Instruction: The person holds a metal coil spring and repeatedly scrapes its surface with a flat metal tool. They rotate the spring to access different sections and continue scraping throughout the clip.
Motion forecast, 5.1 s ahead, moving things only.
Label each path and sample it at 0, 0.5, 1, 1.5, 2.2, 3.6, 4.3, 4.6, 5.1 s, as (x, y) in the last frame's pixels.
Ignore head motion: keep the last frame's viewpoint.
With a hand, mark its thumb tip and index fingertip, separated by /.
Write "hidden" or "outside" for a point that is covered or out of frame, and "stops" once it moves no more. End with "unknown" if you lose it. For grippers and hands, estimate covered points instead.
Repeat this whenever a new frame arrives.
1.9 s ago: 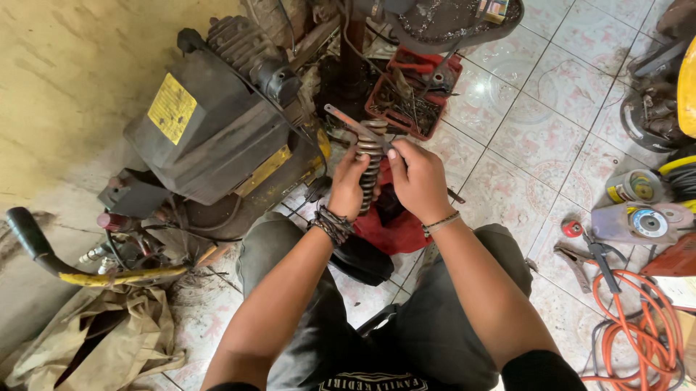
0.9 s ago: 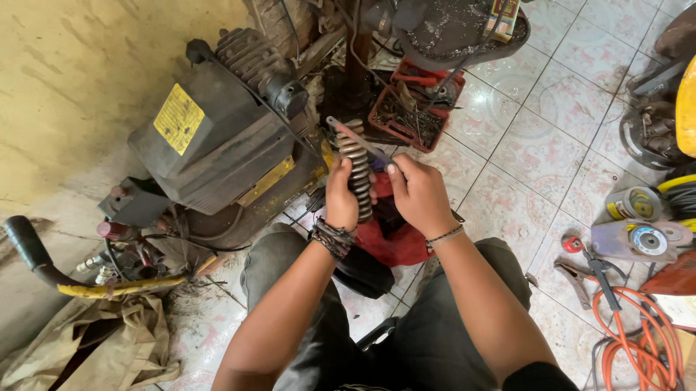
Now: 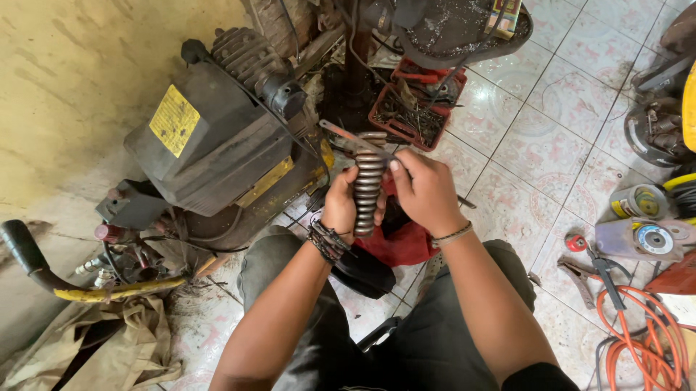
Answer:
silver metal coil spring: (369, 184) (363, 181) (363, 181) (362, 180) (344, 177) (370, 184) (369, 180) (373, 181) (373, 185)
flat hacksaw blade: (391, 159) (438, 155) (406, 171) (397, 172) (436, 165) (414, 179) (412, 190) stops
left hand: (353, 171)/(386, 178) (377, 189)/(383, 176) (381, 187)/(379, 177) (378, 179)/(374, 177) (360, 183)/(354, 163) (385, 188)/(376, 173) (376, 182)/(372, 175) (382, 183)/(372, 178) (381, 187)/(371, 188)
right hand: (395, 162)/(393, 169) (442, 157)/(428, 165) (411, 173)/(404, 181) (403, 175)/(400, 180) (439, 169)/(434, 180) (421, 180)/(416, 183) (406, 192)/(401, 188) (405, 194)/(410, 196) (402, 194)/(414, 198)

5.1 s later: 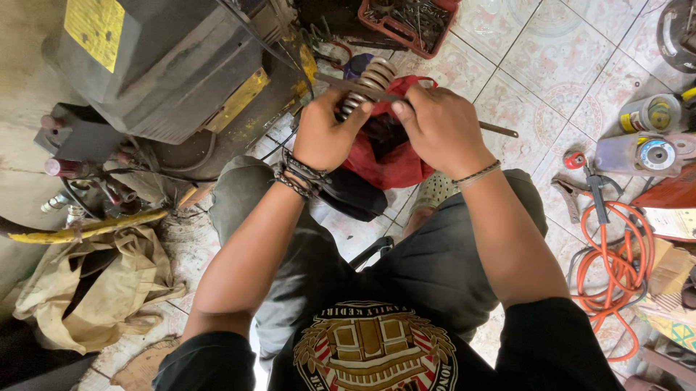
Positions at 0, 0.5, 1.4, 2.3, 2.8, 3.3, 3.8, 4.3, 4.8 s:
silver metal coil spring: (362, 96) (364, 97) (354, 97) (356, 70) (332, 70) (317, 67) (319, 70) (312, 66) (319, 64)
flat hacksaw blade: (411, 103) (410, 95) (417, 98) (413, 90) (391, 92) (409, 86) (387, 88) (374, 85) (374, 81)
left hand: (372, 98)/(360, 100) (369, 97)/(367, 98) (366, 99)/(365, 101) (354, 90)/(347, 57) (327, 63)/(320, 48) (311, 56)/(309, 50) (324, 68)/(308, 58) (323, 65)/(306, 60) (335, 65)/(317, 58)
right hand: (397, 107)/(411, 112) (394, 98)/(410, 100) (411, 98)/(429, 118) (414, 59)/(389, 87) (393, 72)/(375, 87) (410, 95)/(394, 65) (398, 105)/(380, 59) (396, 114)/(372, 73) (398, 114)/(373, 71)

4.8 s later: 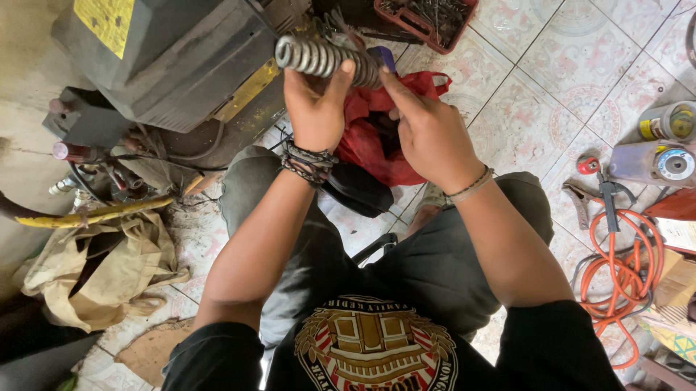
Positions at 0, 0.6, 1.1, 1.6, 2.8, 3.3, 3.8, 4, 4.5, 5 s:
silver metal coil spring: (329, 61) (320, 63) (323, 66) (319, 64) (336, 69) (335, 73) (342, 78) (340, 76) (350, 81) (345, 74)
flat hacksaw blade: (385, 80) (383, 84) (378, 79) (374, 70) (383, 71) (382, 76) (382, 70) (384, 74) stops
left hand: (346, 63)/(328, 55) (336, 63)/(310, 45) (338, 61)/(319, 58) (339, 58)/(325, 64) (353, 70)/(346, 65) (353, 67)/(348, 73) (365, 77)/(360, 84) (360, 66)/(351, 76) (368, 79)/(363, 94) (358, 68)/(346, 69)
right hand: (408, 115)/(384, 71) (405, 122)/(376, 80) (398, 112)/(373, 70) (394, 111)/(368, 62) (399, 112)/(376, 63) (399, 115)/(375, 69) (397, 108)/(377, 64) (401, 113)/(378, 68) (401, 112)/(380, 69) (400, 117)/(379, 73)

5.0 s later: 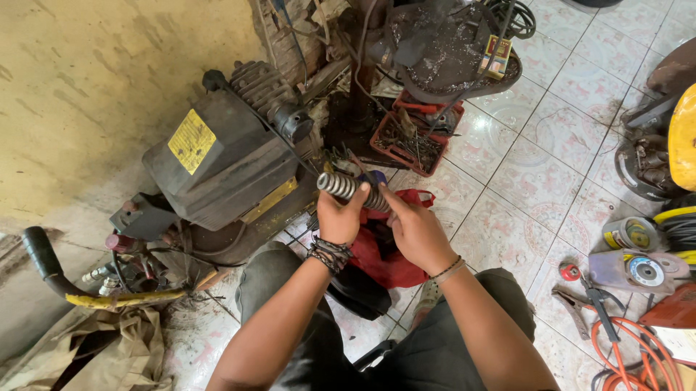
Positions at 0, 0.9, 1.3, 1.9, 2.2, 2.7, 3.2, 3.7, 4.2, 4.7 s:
silver metal coil spring: (353, 190) (356, 192) (353, 190) (353, 191) (326, 181) (331, 181) (339, 182) (333, 181) (338, 183) (348, 188)
flat hacksaw blade: (385, 193) (387, 187) (383, 189) (381, 187) (397, 215) (385, 200) (377, 190) (382, 198) (379, 194) (385, 179)
left hand: (364, 186)/(354, 186) (369, 189)/(361, 188) (366, 188)/(355, 187) (368, 189)/(357, 191) (331, 174)/(327, 180) (339, 174)/(334, 178) (355, 175)/(340, 175) (345, 170)/(332, 175) (354, 172)/(345, 183) (363, 179)/(356, 192)
right hand: (396, 222)/(379, 190) (400, 215)/(383, 182) (398, 219)/(379, 185) (392, 214)/(377, 182) (408, 228)/(386, 200) (397, 224)/(376, 195) (389, 217)/(372, 185) (400, 224)/(381, 191) (393, 222)/(377, 189) (401, 207)/(383, 173)

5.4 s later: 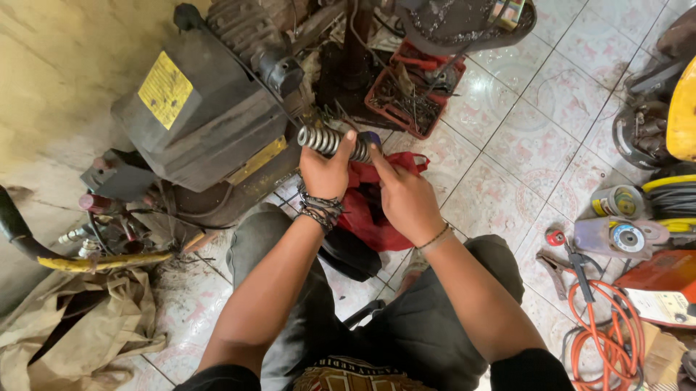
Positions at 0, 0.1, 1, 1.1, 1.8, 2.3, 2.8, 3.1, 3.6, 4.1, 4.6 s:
silver metal coil spring: (335, 143) (334, 142) (339, 146) (335, 144) (327, 140) (329, 141) (340, 147) (318, 140) (350, 154) (330, 146) (337, 148)
flat hacksaw blade: (374, 154) (374, 153) (372, 145) (372, 148) (376, 159) (367, 153) (370, 140) (390, 155) (378, 143) (366, 147) (391, 151)
left hand: (348, 137)/(339, 145) (349, 137)/(337, 142) (353, 143)/(339, 137) (349, 142)/(335, 135) (332, 135)/(321, 129) (334, 138)/(323, 134) (356, 144)/(347, 139) (322, 138)/(319, 143) (368, 153)/(358, 141) (342, 142)/(333, 137) (348, 146)/(341, 131)
right hand: (387, 184)/(369, 148) (388, 185)/(370, 148) (385, 178)/(370, 140) (386, 181)/(369, 144) (389, 192)/(371, 155) (381, 182)/(362, 145) (384, 172)/(369, 134) (408, 191)/(388, 152) (393, 180)/(376, 138) (384, 181)/(365, 146) (401, 175)/(384, 140)

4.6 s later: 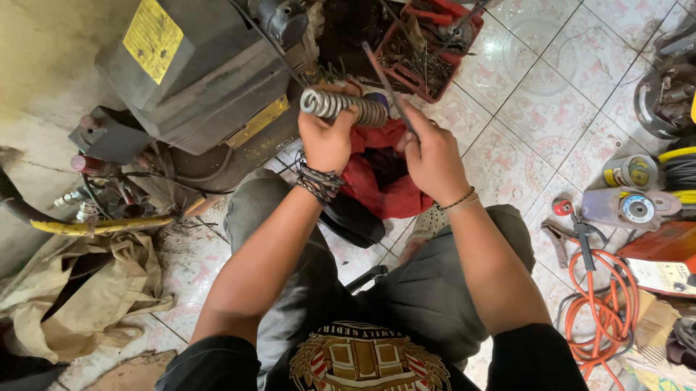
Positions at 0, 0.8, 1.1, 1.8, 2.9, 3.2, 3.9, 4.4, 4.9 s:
silver metal coil spring: (344, 108) (330, 104) (328, 98) (345, 117) (322, 105) (366, 105) (368, 111) (366, 107) (341, 93)
flat hacksaw blade: (402, 112) (376, 121) (376, 118) (379, 114) (416, 110) (414, 116) (403, 99) (391, 99) (390, 116)
left hand: (355, 106)/(348, 89) (332, 101)/(325, 98) (335, 88)/(320, 82) (361, 114)/(354, 104) (320, 104)/(306, 96) (373, 102)/(365, 79) (381, 110)/(374, 92) (378, 107)/(356, 101) (352, 89)/(329, 88)
right hand: (413, 138)/(395, 98) (391, 156)/(370, 116) (397, 152)/(374, 114) (394, 151)/(376, 109) (416, 130)/(417, 94) (421, 109)/(421, 83) (416, 131)/(406, 96) (409, 135)/(392, 98) (412, 149)/(390, 116)

